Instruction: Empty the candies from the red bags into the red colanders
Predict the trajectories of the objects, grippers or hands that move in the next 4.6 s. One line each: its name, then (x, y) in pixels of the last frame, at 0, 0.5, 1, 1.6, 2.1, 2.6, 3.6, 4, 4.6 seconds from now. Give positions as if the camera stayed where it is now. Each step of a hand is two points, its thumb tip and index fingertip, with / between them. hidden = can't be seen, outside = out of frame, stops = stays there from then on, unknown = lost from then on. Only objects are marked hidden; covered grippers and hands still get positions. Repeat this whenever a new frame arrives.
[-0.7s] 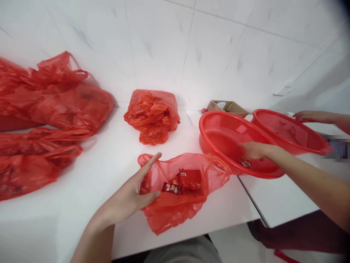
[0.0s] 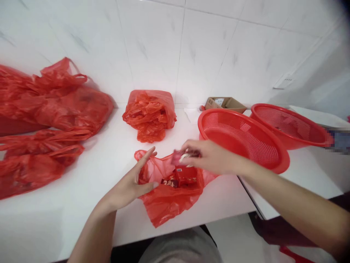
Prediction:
red plastic bag: (172, 191) (168, 195) (166, 166) (175, 176) (154, 156) (146, 246) (127, 235) (150, 185) (154, 167)
dark red candy with white label: (181, 157) (157, 181) hidden hidden hidden hidden hidden hidden hidden
left hand: (158, 180)/(153, 148) (139, 191)/(131, 172) unknown
right hand: (187, 157)/(183, 152) (208, 171)/(203, 164) (232, 85)/(238, 77) (198, 82)/(183, 29) (201, 75)/(191, 34) (138, 90)/(113, 60) (152, 167)/(146, 168) (156, 139)/(147, 135) (180, 149)/(180, 156)

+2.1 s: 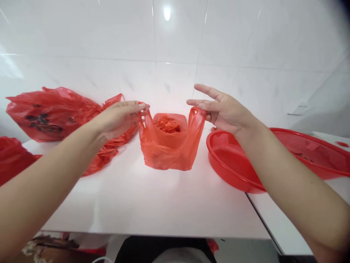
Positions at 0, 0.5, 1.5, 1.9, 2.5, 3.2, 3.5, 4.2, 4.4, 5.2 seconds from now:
red plastic bag: (170, 148) (164, 182) (155, 176) (164, 169) (167, 166) (168, 166) (168, 164) (160, 166) (150, 171) (139, 175)
left hand: (146, 105)/(148, 109) (182, 136)/(179, 139) (167, 140)/(170, 144) (162, 147)/(168, 145) (141, 160)/(141, 170) (155, 156)/(154, 159) (155, 157)/(156, 159) (144, 156)/(143, 157) (139, 158)/(135, 156) (137, 173)/(139, 174)
right hand: (200, 107)/(195, 88) (167, 114)/(158, 102) (168, 155)/(165, 154) (171, 144)/(165, 141) (189, 159)/(188, 166) (185, 162)/(184, 162) (184, 163)/(183, 163) (174, 171)/(179, 173) (168, 178)/(172, 180) (175, 172)/(175, 172)

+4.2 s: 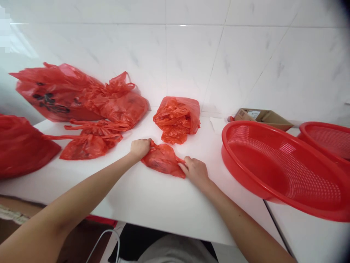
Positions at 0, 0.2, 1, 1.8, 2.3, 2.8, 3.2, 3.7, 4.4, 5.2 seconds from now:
red plastic bag: (163, 159) (151, 164) (134, 177) (84, 159) stops
red plastic bag: (175, 134) (175, 134) (175, 134) (175, 134) (175, 134) (175, 134) (175, 134) (175, 134) (171, 129) (152, 133)
red plastic colander: (285, 169) (285, 169) (285, 169) (285, 169) (285, 169) (285, 169) (306, 168) outside stops
red plastic colander: (328, 144) (328, 144) (328, 144) (328, 144) (328, 144) outside outside (270, 156) (262, 154) (258, 153)
left hand: (149, 144)/(148, 145) (144, 145)/(140, 142) (139, 165)/(141, 164) (107, 160)/(112, 159) (146, 171)/(153, 164) (178, 180)/(183, 173) (244, 161)/(238, 148) (189, 140)/(189, 137) (167, 133)/(167, 136) (143, 127)/(149, 124)
right hand: (180, 164)/(185, 165) (172, 171)/(177, 173) (181, 166)/(181, 166) (178, 170)/(176, 170) outside outside outside (318, 202)/(313, 192) (257, 182)/(265, 172) unknown

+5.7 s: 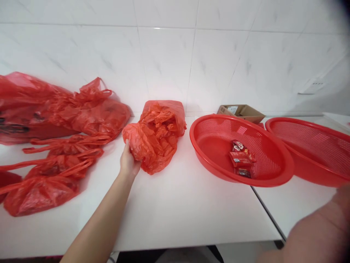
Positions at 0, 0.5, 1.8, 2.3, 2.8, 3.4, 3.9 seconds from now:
red plastic bag: (141, 145) (151, 147) (204, 183) (179, 184) (193, 172) (181, 177) (178, 169)
red plastic bag: (164, 137) (164, 137) (154, 131) (148, 132) (142, 134) (137, 139) (137, 139)
left hand: (129, 140)/(138, 136) (139, 139)/(150, 138) (160, 134)/(164, 130) unknown

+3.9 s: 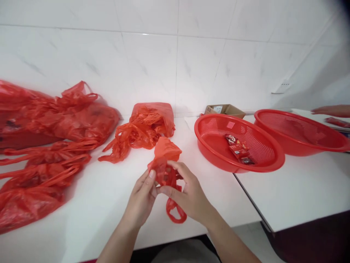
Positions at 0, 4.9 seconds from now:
red plastic bag: (167, 167) (172, 188)
left hand: (155, 168)/(165, 167) (123, 180)/(117, 171)
right hand: (164, 188)/(165, 165) (219, 136)/(217, 134)

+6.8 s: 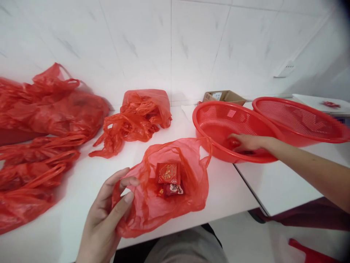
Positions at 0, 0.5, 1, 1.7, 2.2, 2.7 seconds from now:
small red and gold candy: (234, 142) (183, 156) (149, 194) (149, 194) (149, 194) hidden
dark candy in clear and red wrapper: hidden hidden hidden (201, 147) (171, 165) (157, 182)
left hand: (135, 190)/(126, 171) (126, 190)/(121, 171) (123, 192)/(117, 176) (132, 191)/(127, 177) (129, 193)/(126, 179) (129, 192)/(125, 175)
right hand: (232, 147)/(229, 141) (191, 162)/(181, 149) unknown

